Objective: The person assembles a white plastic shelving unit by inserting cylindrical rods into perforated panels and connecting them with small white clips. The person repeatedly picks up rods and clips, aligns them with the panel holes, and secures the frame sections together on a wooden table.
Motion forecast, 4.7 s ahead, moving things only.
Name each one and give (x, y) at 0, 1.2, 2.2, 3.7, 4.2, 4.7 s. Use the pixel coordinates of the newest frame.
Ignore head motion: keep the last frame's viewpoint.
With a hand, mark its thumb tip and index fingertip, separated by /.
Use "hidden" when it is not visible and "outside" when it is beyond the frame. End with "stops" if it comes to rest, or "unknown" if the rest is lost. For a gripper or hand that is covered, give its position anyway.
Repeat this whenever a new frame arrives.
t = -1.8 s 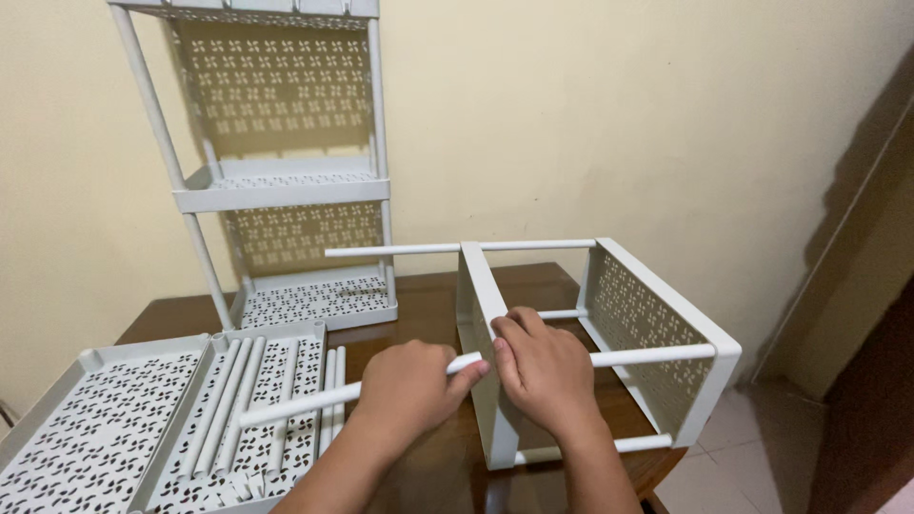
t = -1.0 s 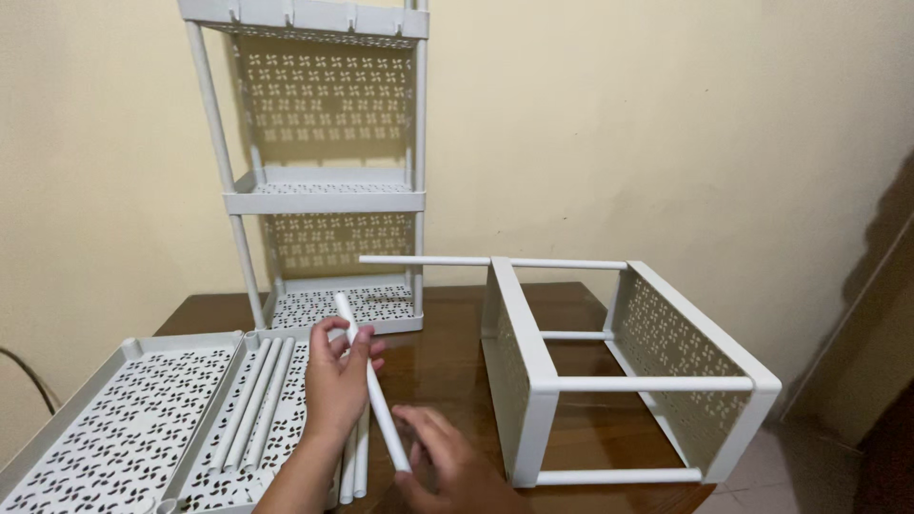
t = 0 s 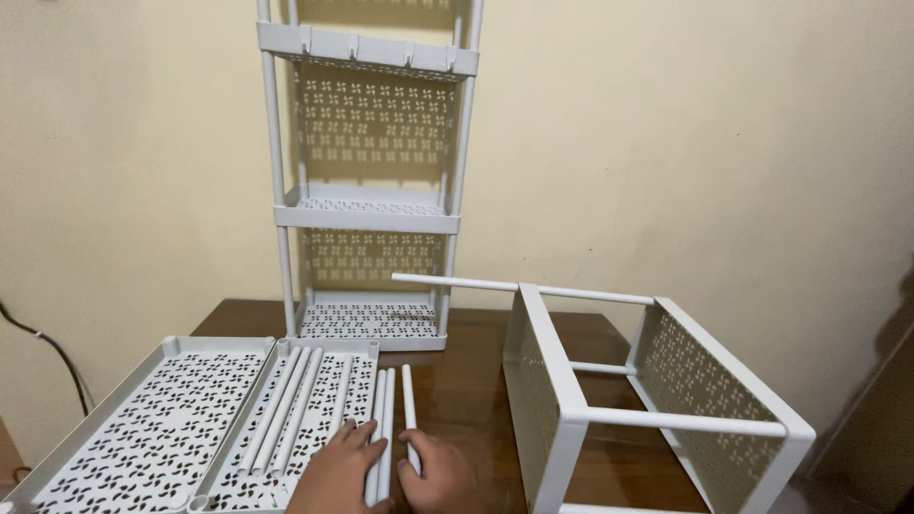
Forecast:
white plastic rod: (456, 281) (456, 281) (456, 281) (456, 281) (456, 281) (433, 292)
white two-tray shelf frame: (643, 403) (643, 403) (643, 403) (641, 402) (651, 427) (637, 419)
left hand: (384, 506)/(381, 442) (390, 501)/(390, 448) (373, 505)/(387, 457) (539, 331)/(536, 337) (516, 336)/(504, 335) (490, 310)/(480, 294)
right hand: (404, 465)/(405, 438) (406, 511)/(396, 446) (397, 502)/(394, 449) (533, 377)/(531, 339) (549, 401)/(548, 357) (505, 316)/(507, 283)

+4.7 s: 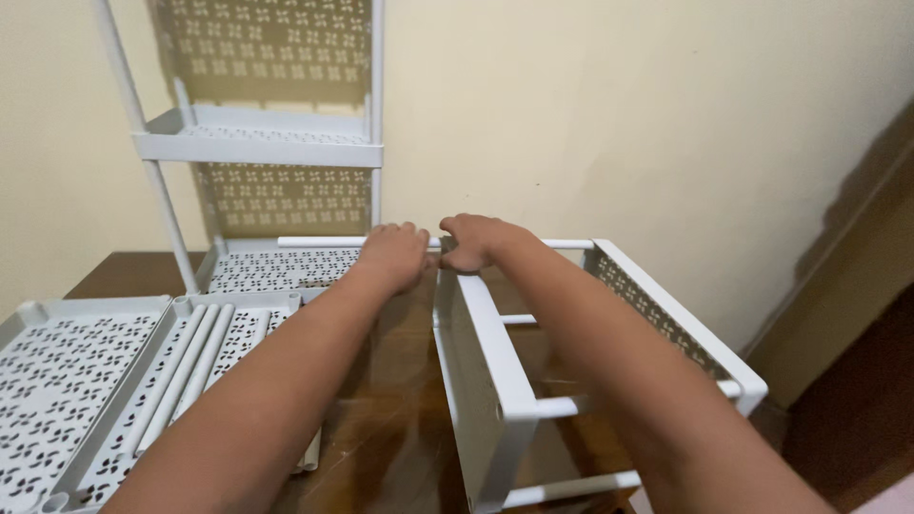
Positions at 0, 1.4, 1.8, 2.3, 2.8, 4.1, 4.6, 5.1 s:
white plastic rod: (357, 241) (357, 251) (355, 253) (354, 252) (354, 254) (352, 253) (348, 254) (339, 266)
left hand: (429, 259)/(418, 241) (440, 259)/(426, 254) (438, 258)/(424, 258) (437, 255)/(421, 264) (436, 261)/(429, 256) (435, 264)/(426, 257) (434, 263)/(424, 266) (435, 265)/(419, 271)
right hand: (443, 265)/(447, 229) (439, 274)/(445, 254) (440, 275)/(444, 260) stops

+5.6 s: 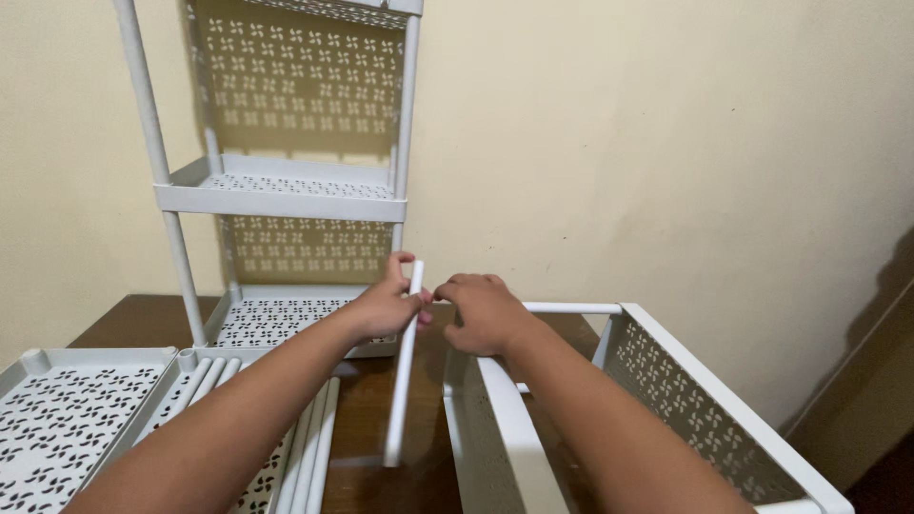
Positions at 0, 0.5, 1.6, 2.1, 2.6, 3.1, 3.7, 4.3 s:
white plastic rod: (404, 363) (402, 340) (327, 389) (362, 437) (351, 446) (346, 448) stops
left hand: (421, 297)/(411, 258) (375, 279)/(347, 266) outside/(321, 439) outside/(316, 469) outside/(315, 465) outside/(314, 467) outside/(318, 463) outside/(318, 462)
right hand: (451, 332)/(439, 299) (414, 378)/(385, 295) (336, 463)/(347, 425) (353, 450)/(368, 429) (365, 464)/(363, 445) outside/(345, 444) outside/(347, 443) outside/(342, 443)

